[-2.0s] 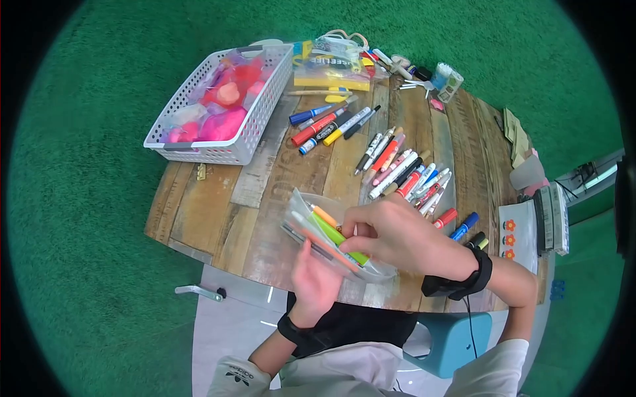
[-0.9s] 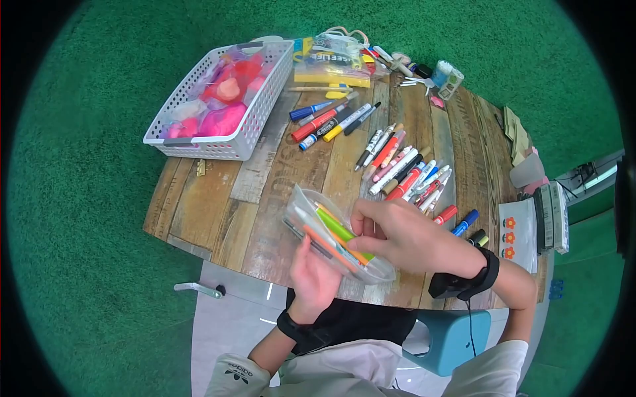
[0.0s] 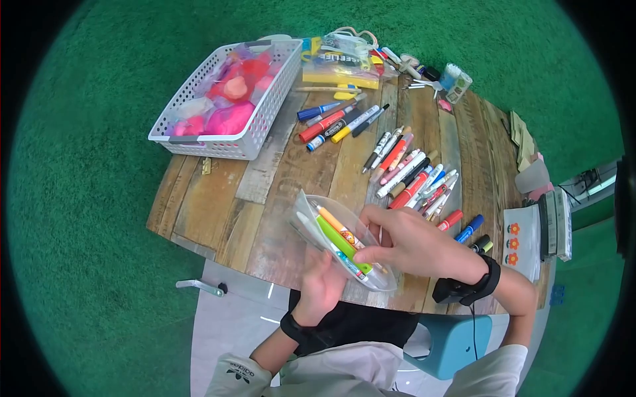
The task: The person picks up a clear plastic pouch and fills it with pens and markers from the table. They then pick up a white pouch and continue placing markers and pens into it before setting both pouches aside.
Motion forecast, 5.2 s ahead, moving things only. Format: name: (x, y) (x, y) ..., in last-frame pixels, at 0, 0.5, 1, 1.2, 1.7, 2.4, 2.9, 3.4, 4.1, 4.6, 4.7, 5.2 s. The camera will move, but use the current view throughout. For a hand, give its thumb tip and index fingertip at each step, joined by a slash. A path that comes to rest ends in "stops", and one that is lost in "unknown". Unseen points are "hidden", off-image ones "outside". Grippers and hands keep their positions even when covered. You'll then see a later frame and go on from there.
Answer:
clear plastic pouch: (343, 241) (340, 240) (336, 235) (333, 233) (326, 235) (330, 237) (328, 231) (335, 236) (344, 243) stops
white marker with yellow cap: (355, 124) (355, 124) (355, 124) (355, 124) (355, 124) (355, 124) (355, 124) (355, 124) (355, 124) (355, 124) (355, 124) (367, 143)
left hand: (316, 250)/(331, 222) (321, 254)/(331, 221) (336, 248)/(329, 214) (331, 244)/(326, 215) (333, 241)/(331, 216) (331, 243)/(328, 214) (326, 241)/(319, 214) (352, 248)/(325, 220) (321, 247)/(326, 220) (301, 242)/(325, 221) (303, 242)/(327, 222) (304, 240)/(331, 223)
right hand: (356, 256)/(368, 235) (352, 263)/(361, 238) (351, 262)/(354, 220) (360, 252)/(362, 208) (364, 255)/(351, 238) (357, 258)/(344, 238) (363, 263)/(355, 243) (378, 250)/(376, 242) (387, 265)/(399, 251) (391, 120)/(382, 115) (374, 109)/(365, 105) (353, 120)/(348, 111)

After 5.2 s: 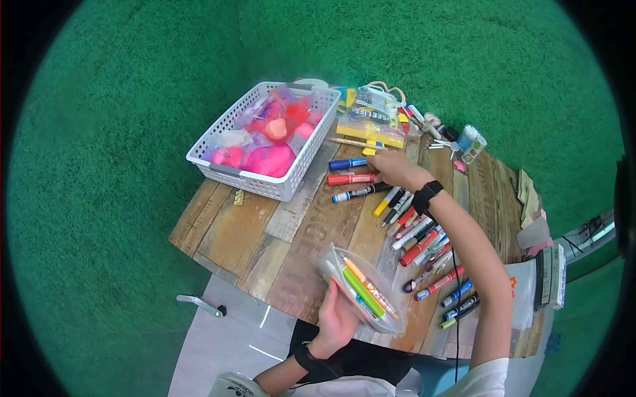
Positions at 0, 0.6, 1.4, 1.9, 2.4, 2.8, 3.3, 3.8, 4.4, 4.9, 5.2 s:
clear plastic pouch: (362, 289) (356, 289) (356, 274) (375, 264) (372, 257) (376, 254) (395, 264) (400, 255) (399, 241) stops
brown marker with clear cap: (366, 169) (376, 162) (400, 264) (413, 250) (406, 247) (412, 254) (435, 268) (434, 252) (432, 241) (424, 232) (420, 232)
thick black marker with blue end: (360, 193) (373, 206) (373, 206) (373, 206) (373, 206) (373, 206) hidden hidden hidden hidden hidden
white marker with yellow cap: (388, 199) (409, 198) stops
left hand: (325, 280)/(350, 268) (316, 283)/(347, 264) (330, 268)/(348, 242) (360, 260)/(361, 230) (358, 255)/(359, 226) (365, 258)/(363, 228) (377, 254)/(381, 224) (392, 256)/(383, 224) (400, 243)/(384, 213) (393, 238)/(385, 215) (398, 238)/(384, 214)
right hand: (378, 176)/(375, 167) (378, 183)/(381, 171) (410, 274)/(416, 263) (426, 268)/(430, 260) (420, 268)/(423, 256) (424, 270)/(427, 253) (438, 256)/(441, 252) (441, 248)/(444, 242) (440, 258)/(443, 244) (429, 247)/(432, 217) (431, 242)/(432, 227)

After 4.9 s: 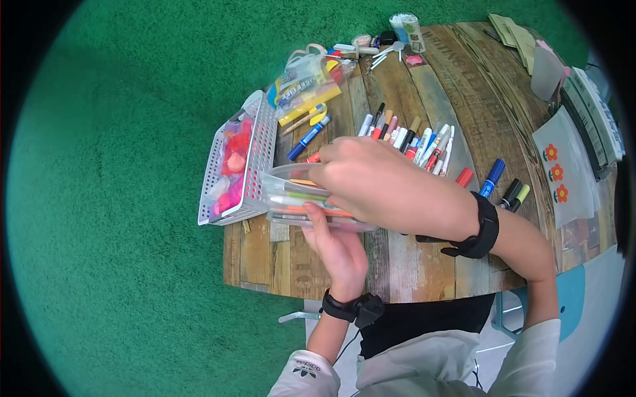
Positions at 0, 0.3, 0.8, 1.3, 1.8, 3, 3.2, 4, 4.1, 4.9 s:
clear plastic pouch: (318, 199) (322, 199) (332, 193) (341, 191) (343, 197) (309, 201) (306, 202) (312, 198) (313, 199) (323, 198)
brown marker with clear cap: (310, 189) (311, 190) (324, 191) (338, 191) (351, 192) (311, 198) (310, 199) (318, 196) (319, 196) (315, 202)
left hand: (303, 206)/(308, 183) (305, 204)/(307, 183) (309, 200)/(319, 175) (326, 192)/(323, 168) (315, 197)/(326, 170) (295, 212)/(294, 189) (290, 213)/(293, 190) (291, 212)/(292, 188) (293, 212)/(292, 187) (304, 195)/(330, 169)
right hand: (332, 197)/(303, 171) (336, 189)/(322, 175) (338, 176)/(325, 171) (326, 182)/(317, 163) (324, 172)/(323, 170) (341, 190)/(343, 180) (337, 191)/(337, 184) (344, 185)/(339, 180) (345, 190)/(340, 183) (338, 143)/(353, 139)

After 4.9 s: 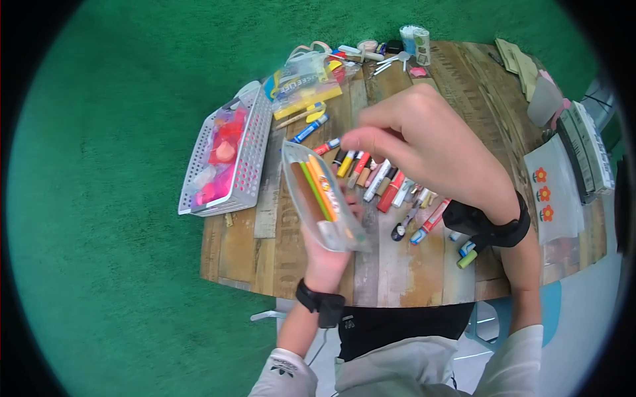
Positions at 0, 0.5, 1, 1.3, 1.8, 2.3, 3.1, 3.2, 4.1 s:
clear plastic pouch: (320, 197) (299, 152) (315, 149) (317, 149) (303, 148) (278, 150) (271, 151) (272, 150) (278, 149)
brown marker with clear cap: (311, 200) (290, 151) (307, 146) (308, 146) (292, 145) (268, 152) (264, 153) (265, 152) (274, 150)
left hand: (300, 192)/(330, 168) (281, 146)/(310, 130) (292, 149)/(315, 133) (293, 148)/(318, 133) (280, 148)/(304, 132) (259, 151)/(285, 127) (251, 152)/(278, 127) (254, 153)/(272, 133) (257, 150)/(283, 129)
right hand: (361, 142)/(375, 140) (469, 154)/(461, 152) (500, 208)/(488, 199) (512, 213)/(510, 204) (487, 215)/(483, 208) (444, 154)/(429, 146) (398, 126)/(395, 122) (392, 125)/(388, 123) (369, 130)/(357, 133)

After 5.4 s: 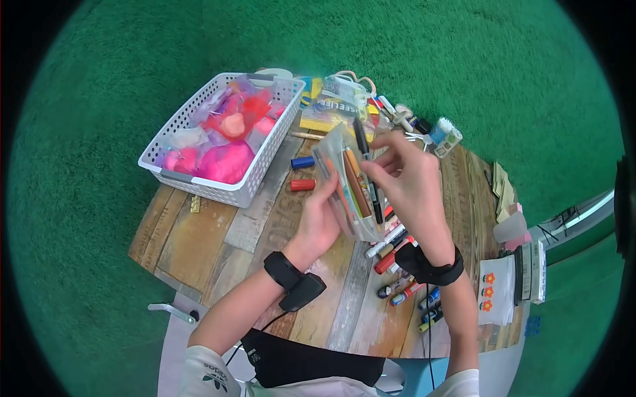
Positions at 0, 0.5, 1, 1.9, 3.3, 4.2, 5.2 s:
clear plastic pouch: (348, 184) (345, 185) (351, 187) (339, 180) hidden (356, 196) (365, 211)
brown marker with clear cap: (357, 189) (350, 188) (356, 193) (335, 179) hidden (356, 197) (363, 213)
thin black pen: (369, 171) (357, 183) (360, 189) (345, 180) hidden (358, 183) hidden
blue marker with clear cap: (418, 243) (418, 243) (418, 243) (418, 243) (446, 207) (390, 184) (383, 215)
left hand: (328, 170)/(348, 161) (326, 167)/(345, 161) (329, 172)/(349, 165) (313, 164)/(337, 157) unknown
right hand: (368, 165)/(376, 151) (361, 182)/(366, 172) (366, 186)/(366, 163) (441, 242)/(440, 237) (469, 224)/(470, 216) (396, 209)/(404, 203) (387, 200)/(394, 204)

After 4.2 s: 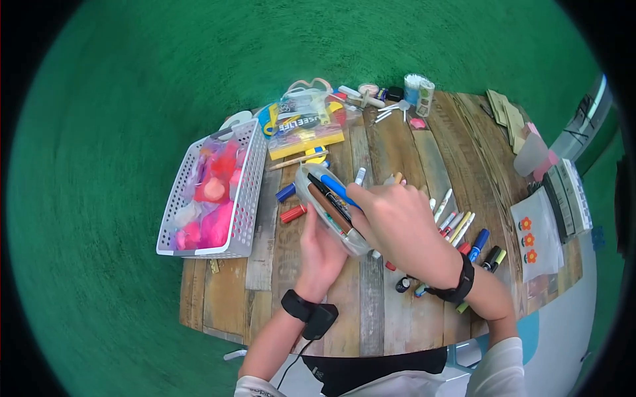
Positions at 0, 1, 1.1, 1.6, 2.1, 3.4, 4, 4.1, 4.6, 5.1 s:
clear plastic pouch: (331, 208) (346, 219) (344, 218) (335, 216) stops
brown marker with clear cap: (331, 210) (345, 221) (342, 220) (329, 215) (327, 212) (334, 211) (331, 210) (331, 210) (328, 210) (335, 216)
thin black pen: (329, 196) hidden hidden (323, 189) hidden (347, 214) (345, 213) stops
blue marker with clear cap: (341, 192) (356, 220) (354, 218) (350, 216) (339, 210) (340, 193) (345, 197) (344, 196) (346, 186) (341, 194)
left hand: (307, 203)/(332, 186) (323, 209)/(346, 194) unknown
right hand: (361, 212)/(365, 203) (351, 206)/(366, 203) (345, 206)/(362, 205) (365, 245)/(361, 204) (375, 255)/(361, 209) (367, 220)/(364, 212) (366, 219)/(374, 213) (365, 220)/(372, 213) (362, 210)/(367, 207) (361, 219)/(364, 212)

